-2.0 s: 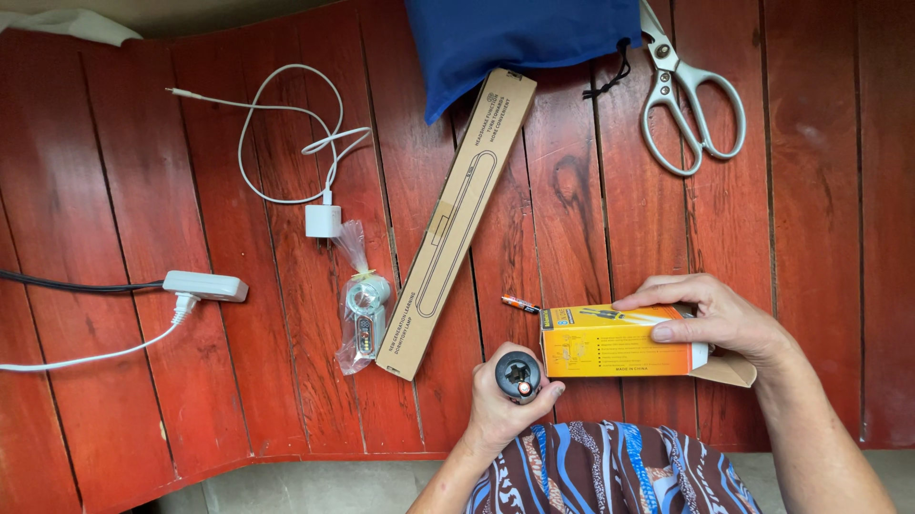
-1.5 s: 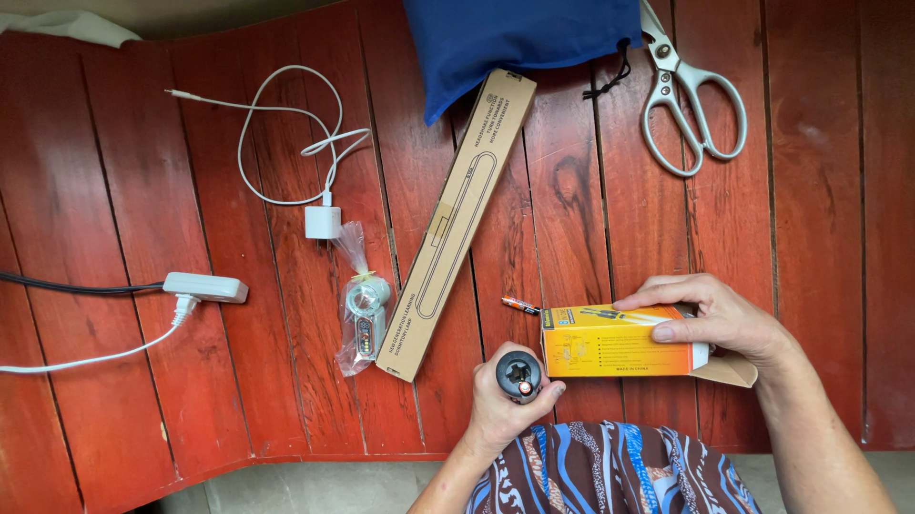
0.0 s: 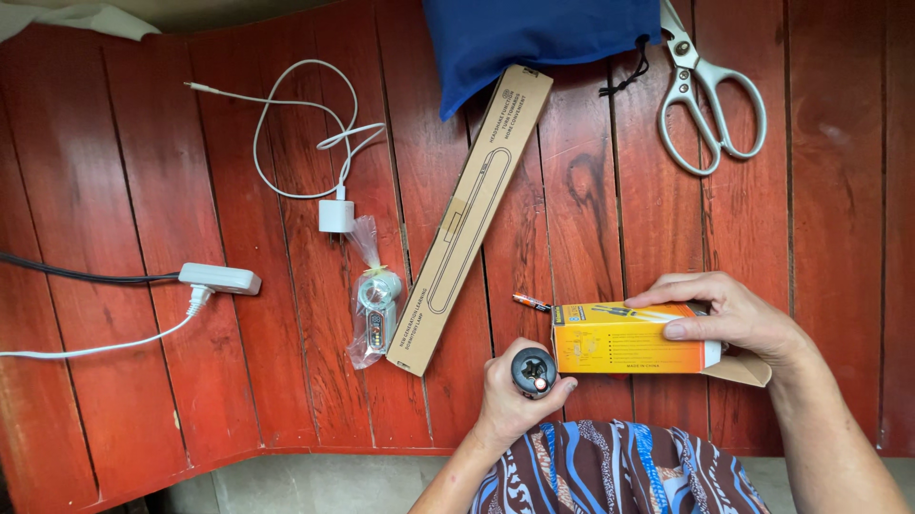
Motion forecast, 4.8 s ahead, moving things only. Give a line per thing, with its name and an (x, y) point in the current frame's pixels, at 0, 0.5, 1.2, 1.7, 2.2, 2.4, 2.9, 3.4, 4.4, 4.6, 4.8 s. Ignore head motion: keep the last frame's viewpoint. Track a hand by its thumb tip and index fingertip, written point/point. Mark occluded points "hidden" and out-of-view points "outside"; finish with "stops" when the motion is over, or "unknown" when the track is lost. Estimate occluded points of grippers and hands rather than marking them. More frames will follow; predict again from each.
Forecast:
black and red multi-screwdriver torch: (533, 371) (532, 371) (532, 370) (531, 370) (530, 368) (526, 378) (537, 416) (524, 425) (549, 429) stops
yellow and orange cardboard box: (636, 338) (636, 339) (635, 338) (634, 338) (636, 337) (620, 283) (621, 292) stops
orange AAA battery: (532, 303) (532, 303) (532, 303) (532, 303) (532, 303) (532, 303) (532, 303) (524, 295) (586, 434) (598, 410) (594, 402)
left hand: (572, 382)/(548, 366) (572, 382)/(547, 366) (571, 381)/(546, 364) (570, 380)/(545, 364) (570, 379)/(546, 364) (566, 382)/(541, 368) (573, 417)/(546, 402) (558, 424)/(531, 412) (575, 425)/(548, 418) stops
right hand: (669, 339)/(634, 309) (667, 338)/(633, 308) (667, 337)/(631, 308) (666, 338)/(632, 308) (668, 336)/(634, 301) (655, 320)/(642, 263) (624, 342)/(623, 332) (537, 300)/(536, 287) (595, 429)/(606, 405) (607, 414)/(608, 371) (607, 398)/(595, 361)

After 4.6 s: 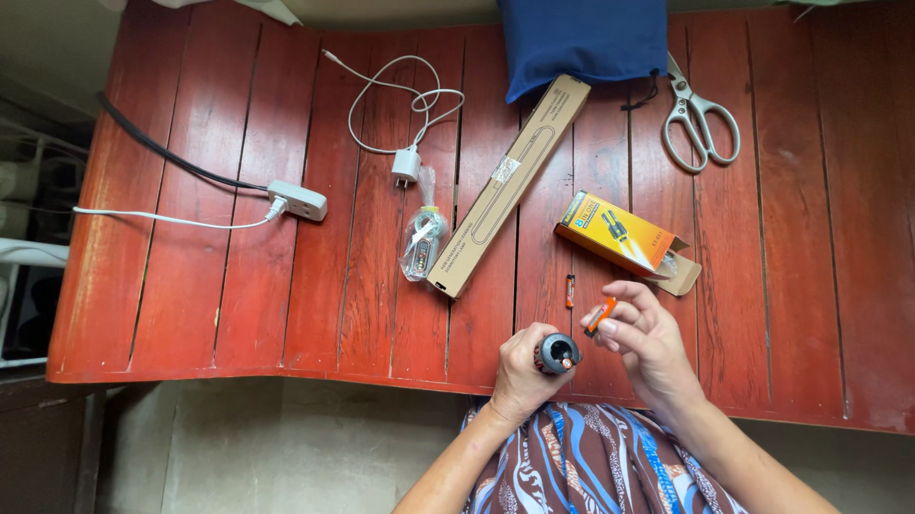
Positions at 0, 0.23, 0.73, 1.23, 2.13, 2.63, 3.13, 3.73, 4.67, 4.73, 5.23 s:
black and red multi-screwdriver torch: (555, 353) (555, 353) (552, 350) (552, 356) (553, 358) (552, 352) (551, 352) (558, 333) (565, 348) (566, 348) (558, 346)
orange AAA battery: (600, 316) (596, 316) (574, 344) (565, 356) hidden hidden hidden hidden (559, 343) (560, 344) (545, 315)
left hand: (572, 357)/(556, 338) (572, 357)/(556, 338) (572, 350)/(556, 334) (570, 350)/(555, 337) (574, 351)/(554, 340) (572, 349)/(555, 335) (567, 345)/(554, 334) (577, 337)/(562, 319) (596, 342)/(571, 328) (598, 342)/(573, 329) (582, 331)/(573, 313)
right hand: (607, 325)/(609, 297) (607, 316)/(597, 297) (599, 353)/(592, 338) (579, 374)/(575, 360) (571, 387)/(562, 357) (569, 383)/(566, 354) (569, 379)/(566, 351) (577, 359)/(574, 328) (587, 372)/(588, 365) (585, 373)/(587, 365) (555, 311)/(566, 297)

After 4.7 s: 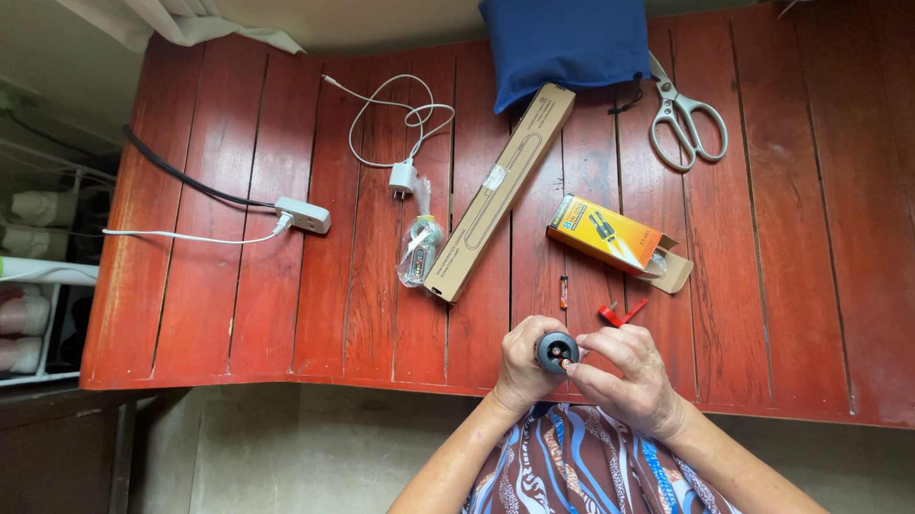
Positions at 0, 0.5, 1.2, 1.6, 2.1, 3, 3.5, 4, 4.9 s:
black and red multi-screwdriver torch: (555, 351) (552, 352) (557, 355) (521, 358) (542, 368) (560, 356) stops
orange AAA battery: (555, 351) (538, 325) (518, 295) stops
red end cap with clip: (615, 314) (615, 314) (615, 314) (615, 314) (601, 324) (589, 360) (574, 355) (562, 350) (550, 355)
left hand: (586, 344)/(560, 332) (573, 336)/(566, 320) (581, 354)/(563, 329) (556, 353)/(535, 343) (570, 361)/(546, 350) (577, 355)/(557, 342) stops
right hand: (572, 374)/(570, 364) (547, 318)/(558, 304) (557, 328)/(563, 316) (581, 366)/(581, 348) (605, 336)/(617, 318) (607, 368)/(598, 348) (595, 361)/(592, 341) (582, 358)/(586, 340) (580, 366)/(569, 341)

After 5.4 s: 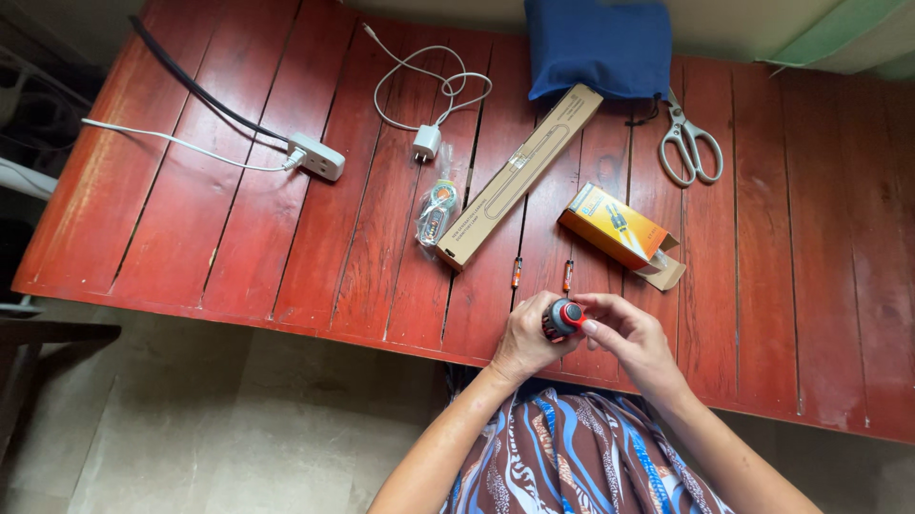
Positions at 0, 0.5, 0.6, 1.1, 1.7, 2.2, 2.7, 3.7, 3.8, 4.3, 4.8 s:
black and red multi-screwdriver torch: (558, 321) (559, 326) (556, 329) (552, 320) (571, 319) (585, 319) (578, 332) (597, 335) (593, 341) (576, 334) (580, 336)
red end cap with clip: (573, 314) (574, 323) (571, 326) (564, 317) (584, 317) (601, 318) (589, 333) (619, 292) (616, 298) (600, 302) (596, 306)
left hand: (580, 331)/(562, 304) (582, 348)/(565, 307) (582, 346)/(565, 308) (575, 332)/(558, 300) (589, 338)/(586, 295) (607, 343)/(593, 297) (603, 357)/(594, 319) (616, 350)/(608, 272) (610, 337)/(601, 273) (572, 299)/(587, 287) (582, 300)/(579, 290)
right hand: (586, 323)/(576, 301) (578, 326)/(567, 308) (575, 331)/(564, 310) (592, 317)/(565, 300) (580, 304)/(579, 299) (608, 315)/(592, 299) (592, 333)/(592, 311) (615, 290)/(599, 278) (618, 286)/(598, 280) (605, 298)/(588, 281) (590, 290)/(575, 284)

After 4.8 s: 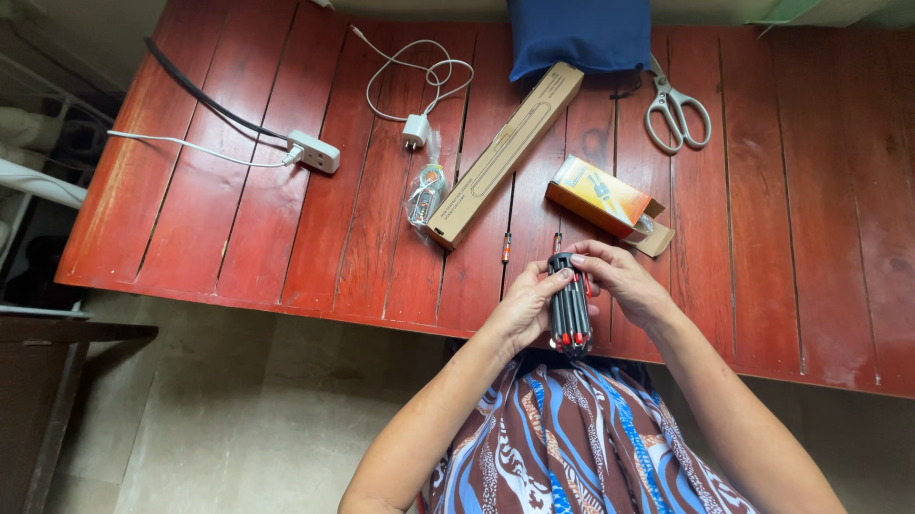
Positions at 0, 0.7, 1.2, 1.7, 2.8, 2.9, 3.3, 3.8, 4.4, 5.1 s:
black and red multi-screwdriver torch: (568, 306) (574, 270) (575, 281) (566, 287) (583, 286) (582, 290) (567, 267) (573, 251) (581, 273) (571, 263)
red end cap with clip: (580, 274) (584, 266) (584, 280) (576, 259) (558, 259) (567, 270) (574, 260) (571, 233) (572, 234) (568, 213)
left hand: (565, 269)/(566, 261) (583, 299)/(575, 224) (580, 304)/(580, 259) (577, 291)/(571, 254) (567, 292)/(566, 236) (568, 305)/(581, 247) (580, 294)/(572, 242) (590, 262)/(563, 227) (572, 260)/(580, 224) (543, 235)/(543, 226)
right hand: (575, 260)/(563, 256) (602, 282)/(598, 250) (598, 293)/(595, 266) (591, 306)/(589, 260) (607, 301)/(582, 279) (611, 303)/(577, 279) (578, 289)/(575, 260) (587, 260)/(598, 256) (592, 265)/(587, 226) (580, 273)/(563, 258)

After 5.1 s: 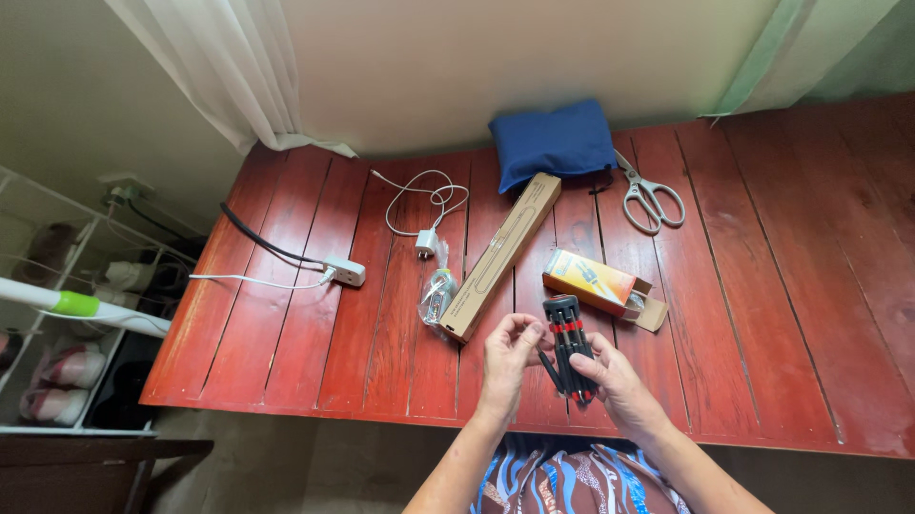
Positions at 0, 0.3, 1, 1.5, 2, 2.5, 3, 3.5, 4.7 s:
black and red multi-screwdriver torch: (570, 347) (566, 341) (586, 322) (595, 337) (589, 340) (585, 357) (600, 378) (590, 395) (593, 400)
red end cap with clip: (560, 301) (566, 301) (593, 282) (598, 328) (607, 305) (586, 318) (606, 344) (596, 352) (598, 391)
left hand: (539, 323)/(540, 315) (542, 331)/(546, 320) (563, 341)/(559, 333) (570, 344)/(568, 336) (532, 385)/(532, 386) (568, 367)/(558, 348) (590, 393)/(573, 359) (593, 405)/(585, 326) (587, 416)/(588, 355)
right hand: (578, 355)/(565, 343) (581, 336)/(560, 330) (611, 313)/(578, 307) (591, 358)/(591, 318) (619, 329)/(584, 310) (614, 336)/(577, 313) (627, 365)/(588, 342) (612, 376)/(574, 364) (614, 431)/(590, 381)

